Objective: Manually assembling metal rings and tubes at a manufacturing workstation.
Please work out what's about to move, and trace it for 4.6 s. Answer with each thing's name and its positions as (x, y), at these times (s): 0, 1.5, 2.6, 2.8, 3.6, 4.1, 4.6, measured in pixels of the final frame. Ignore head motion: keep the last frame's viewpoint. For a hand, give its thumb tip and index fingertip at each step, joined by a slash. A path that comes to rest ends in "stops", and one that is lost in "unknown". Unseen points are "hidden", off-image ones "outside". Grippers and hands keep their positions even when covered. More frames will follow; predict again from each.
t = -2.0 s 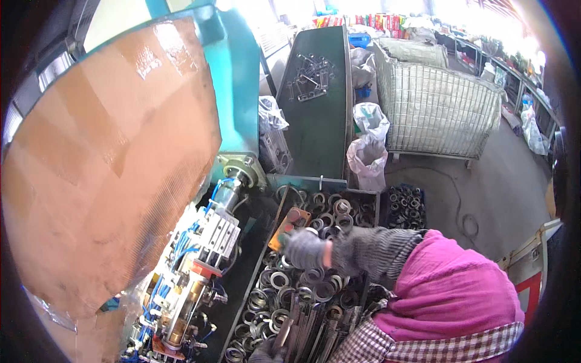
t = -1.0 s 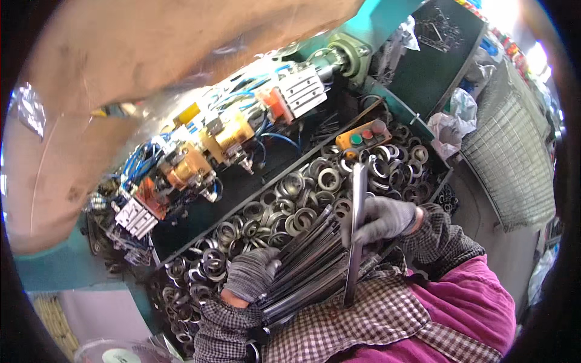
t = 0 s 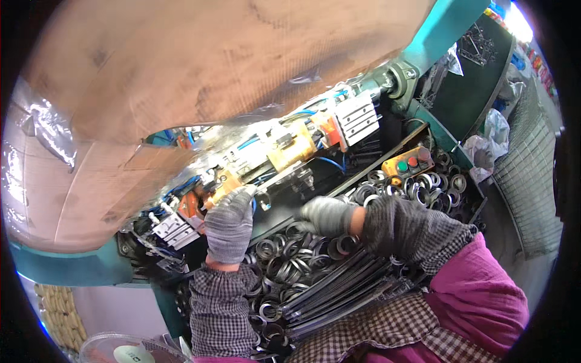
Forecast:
metal ring: hidden (318, 279) (313, 265) (212, 214) (208, 204) (208, 204) hidden
metal ring: hidden (342, 270) (330, 246) (336, 174) (309, 140) (309, 140) hidden
left hand: (251, 199)/(253, 188) (326, 276)/(325, 254) (314, 283)/(306, 239) (238, 235)/(214, 207) (326, 282)/(319, 269) stops
right hand: (296, 223)/(300, 220) (341, 266)/(321, 275) (342, 269)/(313, 227) (335, 188)/(327, 152) (389, 177)/(392, 162) (395, 181)/(399, 174) outside

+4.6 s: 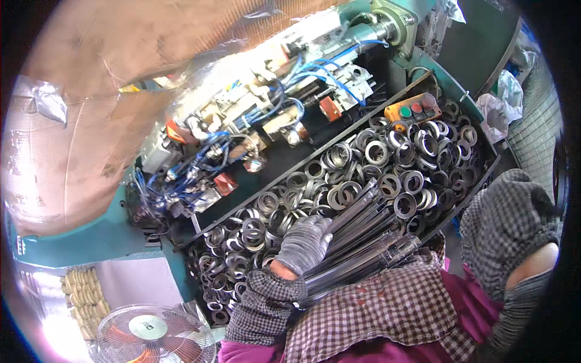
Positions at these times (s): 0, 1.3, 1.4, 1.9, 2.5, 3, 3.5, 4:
flat metal strip: hidden (332, 222) (334, 218) (339, 221) (337, 227) (386, 204) (254, 122) (246, 115)
flat metal strip: hidden hidden hidden hidden hidden (326, 212) (327, 221) (251, 117)
left hand: (327, 236)/(325, 220) (323, 234)/(324, 220) (320, 230)/(320, 217) (321, 237)/(320, 221) (319, 226)/(318, 216) (318, 229)/(311, 213) (314, 232)/(315, 215) (239, 149)/(241, 132)
right hand: outside (367, 208)/(361, 198) (367, 207)/(365, 196) (376, 204)/(373, 183) (365, 357)/(358, 329) (380, 194)/(373, 209) (274, 132)/(265, 137) (298, 191)/(300, 183)

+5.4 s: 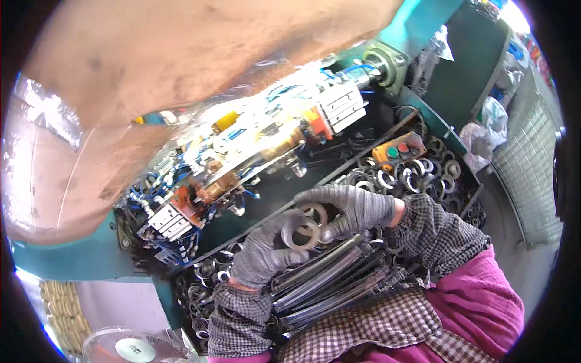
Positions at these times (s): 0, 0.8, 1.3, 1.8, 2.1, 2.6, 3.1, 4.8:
metal ring: (300, 233) (202, 186) (203, 193) (203, 193) hidden hidden hidden hidden
metal ring: (311, 217) (298, 134) (297, 135) (297, 135) hidden hidden hidden hidden
left hand: (309, 264)/(301, 211) (218, 203)/(197, 177) (318, 268)/(315, 255) (306, 265)/(310, 251) (324, 276)/(312, 247) (278, 272)/(269, 237) (311, 265)/(305, 232) (358, 341)/(385, 304)
right hand: (323, 241)/(299, 201) (299, 143)/(281, 115) (373, 164)/(373, 141) (393, 158)/(394, 148) (366, 239)/(359, 220) (363, 256)/(365, 232) (379, 240)/(375, 219) (367, 244)/(373, 226)

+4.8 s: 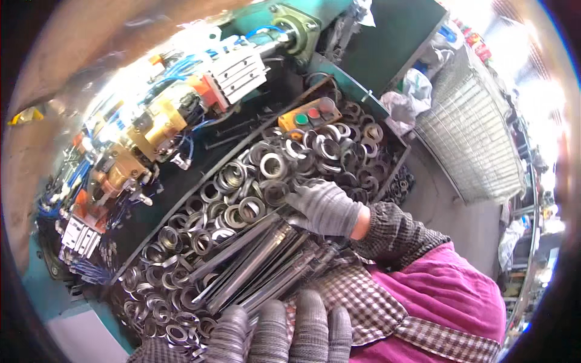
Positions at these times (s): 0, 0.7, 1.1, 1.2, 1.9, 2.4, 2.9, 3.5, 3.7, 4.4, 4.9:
flat metal strip: (238, 245) (245, 238) (250, 233) (255, 229) (332, 249) (214, 190) (159, 153) stops
flat metal strip: hidden hidden hidden hidden hidden hidden hidden (206, 243) (155, 161) (152, 141) (152, 141)
metal ring: hidden hidden hidden hidden hidden hidden hidden hidden hidden (187, 229) (224, 216)
metal ring: hidden hidden hidden hidden hidden hidden hidden hidden hidden (240, 208) (244, 223)
left hand: (307, 349)/(328, 302) (264, 273)/(255, 246) (240, 250)/(235, 236) (236, 245)/(231, 234) (241, 241)/(234, 232) (234, 243)/(235, 231) (255, 239)/(247, 216) (189, 249)/(192, 234) (139, 181)/(142, 164) (188, 226)/(183, 215) (234, 233)/(216, 197)
right hand: (293, 221)/(296, 200) (294, 233)/(287, 206) (293, 214)/(282, 201) (296, 204)/(287, 190) (339, 249)/(316, 251) (240, 148)/(235, 157) (160, 151)/(155, 151) (218, 204)/(216, 196) (256, 205)/(259, 197) (256, 209)/(246, 200) (245, 214)/(232, 211)

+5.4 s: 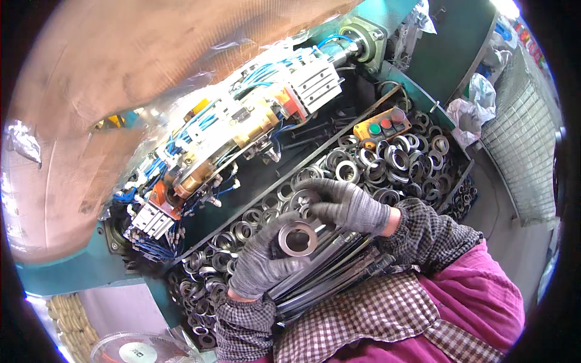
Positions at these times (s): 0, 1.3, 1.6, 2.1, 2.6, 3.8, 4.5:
metal ring: (298, 239) (179, 191) (179, 191) hidden hidden hidden hidden
metal ring: (306, 203) (266, 119) (266, 119) hidden hidden hidden hidden
flat metal strip: hidden hidden hidden (330, 234) (350, 228) (228, 164) (228, 164)
left hand: (305, 263)/(290, 214) (290, 247)/(289, 238) (285, 243)/(282, 236) (261, 279)/(244, 256) (291, 239)/(283, 219) (210, 176)/(211, 164) (246, 243)/(244, 234)
right hand: (310, 211)/(296, 190) (370, 142)/(376, 133) (377, 142)/(380, 130) (326, 231)/(320, 229) (347, 227)/(339, 224) (236, 175)/(237, 181) (298, 216)/(298, 201)

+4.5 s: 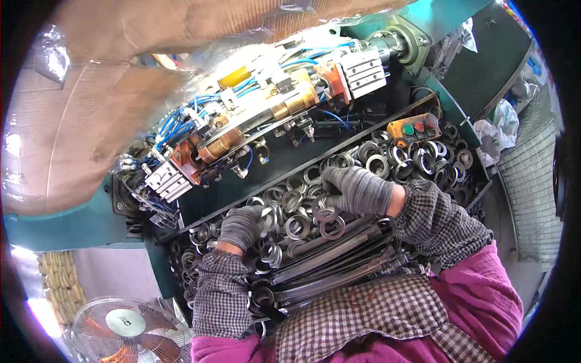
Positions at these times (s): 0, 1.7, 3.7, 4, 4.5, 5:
metal ring: (265, 220) (203, 154) hidden hidden hidden hidden
metal ring: (330, 181) (310, 95) hidden hidden hidden hidden
flat metal strip: hidden hidden (330, 240) (331, 232) (262, 117) (265, 120)
metal ring: hidden hidden hidden hidden (329, 176) (338, 218)
left hand: (263, 220)/(263, 211) (325, 261)/(322, 244) (315, 252)/(326, 236) (323, 253)/(329, 236) (274, 123)/(268, 106) (299, 205)/(298, 177)
right hand: (326, 199)/(327, 185) (359, 133)/(353, 95) (274, 152)/(280, 164) (338, 192)/(339, 183) (338, 182)/(328, 165) (329, 212)/(315, 202)

